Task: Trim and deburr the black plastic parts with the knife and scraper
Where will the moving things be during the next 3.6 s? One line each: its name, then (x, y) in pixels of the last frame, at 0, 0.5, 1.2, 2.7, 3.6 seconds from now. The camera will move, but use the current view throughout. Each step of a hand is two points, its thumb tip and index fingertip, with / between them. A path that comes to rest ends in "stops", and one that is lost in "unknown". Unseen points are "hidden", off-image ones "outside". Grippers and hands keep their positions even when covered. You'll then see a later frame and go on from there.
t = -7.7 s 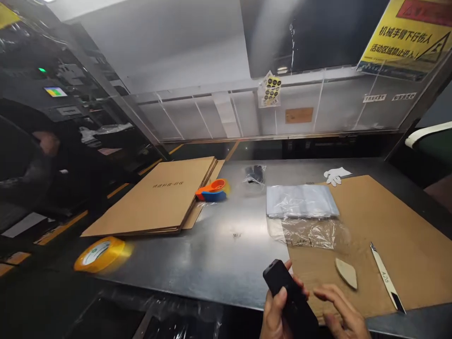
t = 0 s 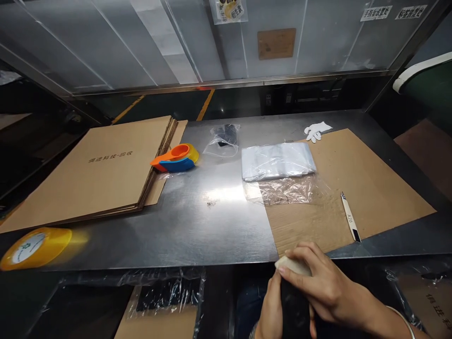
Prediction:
black rectangular plastic housing: hidden (276, 280) (276, 275) (267, 269) (284, 296)
beige wedge-shaped scraper pad: (292, 268) (307, 263) (291, 297) (312, 231) (319, 227)
right hand: (308, 280)/(283, 266) (319, 278)/(301, 260) (305, 314)/(282, 303) (313, 236)/(307, 223) (306, 262)/(293, 249)

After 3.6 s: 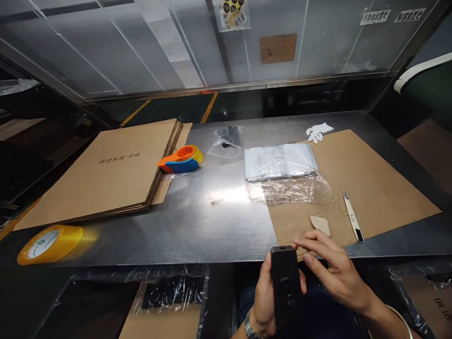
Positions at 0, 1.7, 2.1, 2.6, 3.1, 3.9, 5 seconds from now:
black rectangular plastic housing: (287, 290) (293, 290) (297, 275) (296, 290) (294, 289) (284, 279) (272, 251)
cream-handled trimming knife: (352, 217) (352, 217) (352, 217) (352, 217) (352, 217) (356, 217) (323, 280)
left hand: (269, 250)/(300, 251) (280, 275)/(304, 266) (305, 285)/(294, 248) (285, 261)/(307, 323) (283, 262)/(307, 316) (273, 250)/(300, 279) (260, 245)/(273, 238)
right hand: (308, 256)/(295, 243) (308, 272)/(300, 259) (304, 277)/(298, 247) (314, 271)/(308, 260) (310, 267)/(305, 257) (345, 213)/(351, 207) (314, 278)/(295, 266)

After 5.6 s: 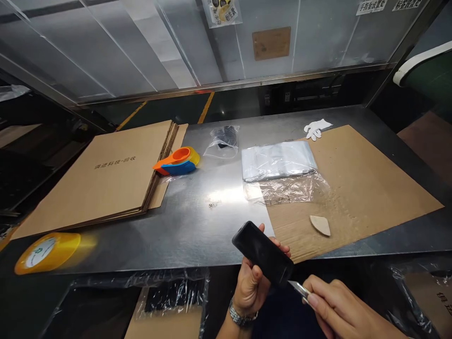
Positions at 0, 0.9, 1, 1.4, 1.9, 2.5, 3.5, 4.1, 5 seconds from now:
black rectangular plastic housing: (263, 254) (260, 257) (260, 256) (260, 258) (256, 259) (251, 266) (254, 274) (256, 254) (261, 258)
cream-handled trimming knife: (315, 302) (310, 303) (310, 303) (310, 304) (313, 293) (312, 295) (316, 295) (324, 272) (330, 280)
left hand: (257, 265)/(260, 230) (258, 280)/(259, 233) (258, 280)/(259, 234) (261, 281)/(259, 236) (258, 280)/(253, 238) (254, 290)/(241, 248) (261, 293)/(244, 251) (247, 264)/(251, 232) (254, 271)/(257, 234)
right hand: (307, 297)/(315, 323) (305, 303)/(306, 315) (304, 303)/(306, 312) (304, 305)/(306, 314) (308, 291)/(304, 300) (312, 298)/(297, 272) (318, 301)/(300, 271) (320, 275)/(302, 253) (329, 287)/(302, 267)

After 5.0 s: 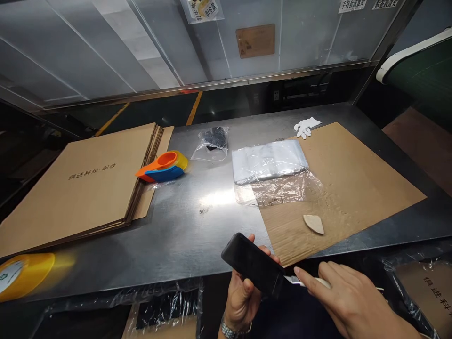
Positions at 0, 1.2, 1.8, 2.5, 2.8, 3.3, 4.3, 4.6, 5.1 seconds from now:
black rectangular plastic housing: (253, 266) (259, 263) (254, 260) (284, 270) (287, 274) (294, 293) (290, 289) (288, 287) (290, 282)
cream-handled trimming knife: (323, 284) (320, 288) (317, 316) (301, 288) (302, 282) (315, 247) (316, 253) (318, 259) (309, 255)
left hand: (246, 281)/(249, 240) (251, 270)/(258, 240) (248, 275)/(253, 236) (270, 256)/(283, 268) (275, 263)/(285, 272) (283, 274)/(306, 299) (277, 278)/(302, 286) (273, 275)/(302, 285) (287, 291)/(293, 265)
right hand: (323, 289)/(296, 271) (320, 287)/(305, 285) (300, 295)/(301, 322) (283, 302)/(295, 303) (284, 286)/(300, 296) (295, 247)/(307, 261) (297, 238)/(298, 252) (298, 249)/(294, 247) (294, 248)/(297, 260)

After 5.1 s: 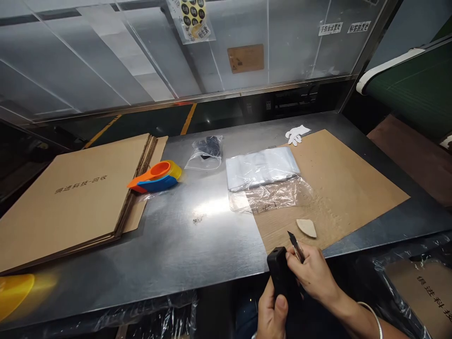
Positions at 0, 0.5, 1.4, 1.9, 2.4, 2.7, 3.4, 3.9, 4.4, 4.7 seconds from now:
black rectangular plastic housing: (283, 287) (283, 291) (281, 296) (281, 296) (283, 296) (286, 297) (278, 292) (278, 290) (276, 288) (273, 283)
cream-handled trimming knife: (300, 258) (306, 259) (317, 251) (321, 277) (307, 304) (308, 305) (329, 294) (325, 292) (316, 328) (328, 315)
left hand: (280, 296)/(287, 269) (269, 287)/(295, 288) (262, 278)/(301, 308) (262, 280)/(299, 304) (276, 296)/(293, 285) (269, 293)/(284, 282) (264, 277)/(300, 310) (262, 271)/(296, 298) (260, 272)/(290, 289) (261, 267)/(288, 285)
right hand: (286, 252)/(290, 264) (287, 248)/(288, 259) (298, 241)/(303, 254) (298, 272)/(292, 267) (298, 287)/(286, 268) (303, 293)/(291, 288) (309, 287)/(304, 298) (303, 289)/(296, 291) (302, 319)/(285, 316) (307, 320)/(296, 330)

